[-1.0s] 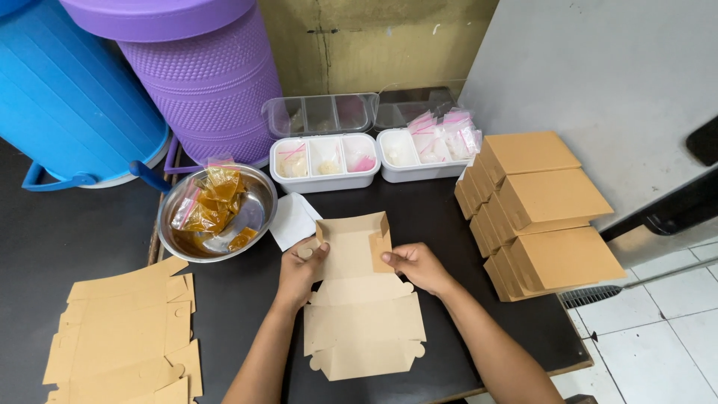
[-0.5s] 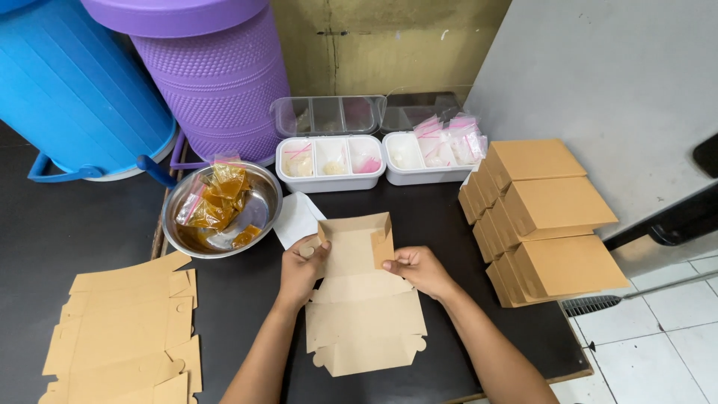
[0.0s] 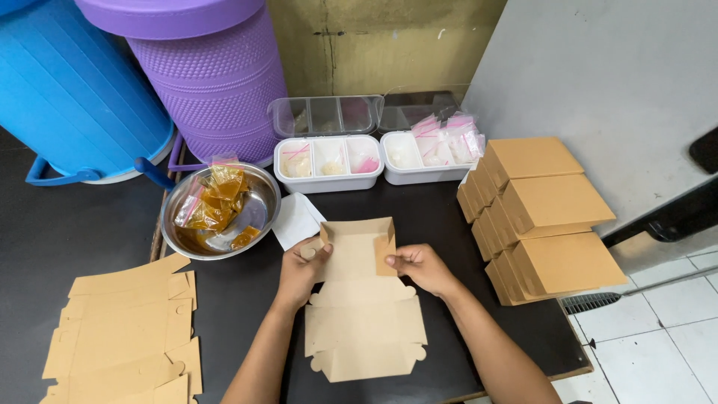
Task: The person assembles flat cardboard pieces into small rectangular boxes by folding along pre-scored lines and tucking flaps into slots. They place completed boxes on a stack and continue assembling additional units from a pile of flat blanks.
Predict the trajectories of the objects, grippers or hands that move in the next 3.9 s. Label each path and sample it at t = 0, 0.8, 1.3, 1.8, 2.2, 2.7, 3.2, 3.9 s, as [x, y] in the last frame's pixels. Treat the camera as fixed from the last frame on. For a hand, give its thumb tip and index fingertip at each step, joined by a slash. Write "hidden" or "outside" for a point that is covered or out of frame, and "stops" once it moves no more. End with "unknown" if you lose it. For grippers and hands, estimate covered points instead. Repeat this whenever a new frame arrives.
brown cardboard box blank: [362, 297] [368, 300] [367, 301] [371, 304] [376, 299] [377, 295] [374, 286] [366, 274]
left hand: [336, 243]/[336, 237] [322, 237]/[341, 235] [344, 247]/[352, 262] [341, 247]/[351, 263] [350, 258]/[352, 279] [348, 265]/[346, 281] [365, 278]/[366, 269] [345, 253]/[349, 250]
right hand: [384, 262]/[392, 271] [401, 240]/[393, 244] [398, 242]/[391, 247] [398, 241]/[390, 245] [404, 237]/[397, 241] [406, 232]/[397, 235] [411, 229]/[400, 231] [399, 259]/[395, 255]

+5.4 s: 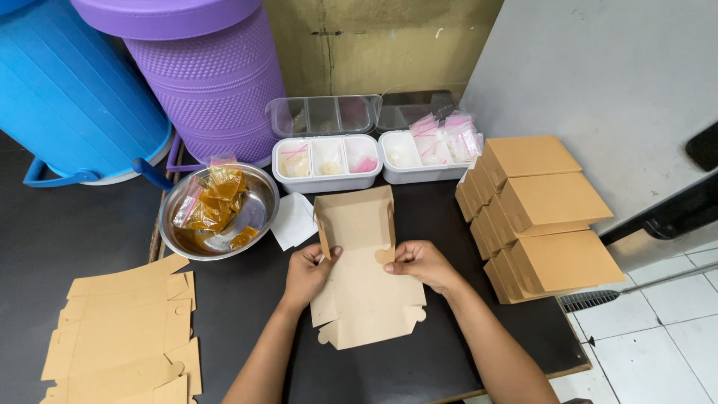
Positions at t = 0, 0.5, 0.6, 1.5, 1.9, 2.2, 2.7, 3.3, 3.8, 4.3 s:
brown cardboard box blank: [363, 272] [365, 271] [365, 271] [365, 274] [373, 262] [374, 270] [372, 269] [375, 279] [374, 282] [373, 275]
left hand: [337, 252]/[336, 261] [342, 252]/[340, 261] [341, 254]/[339, 262] [342, 257]/[342, 264] [321, 245]/[346, 243] [347, 264]/[354, 261] [345, 253]/[352, 266] [357, 281]/[350, 288] [359, 285]/[351, 292] [349, 264]/[352, 282]
right hand: [386, 268]/[392, 263] [389, 252]/[392, 255] [391, 249]/[393, 252] [387, 253]/[387, 251] [396, 239]/[394, 241] [393, 244]/[392, 246] [389, 247]/[391, 251] [388, 253]/[391, 257] [388, 255]/[391, 258] [393, 251]/[389, 253]

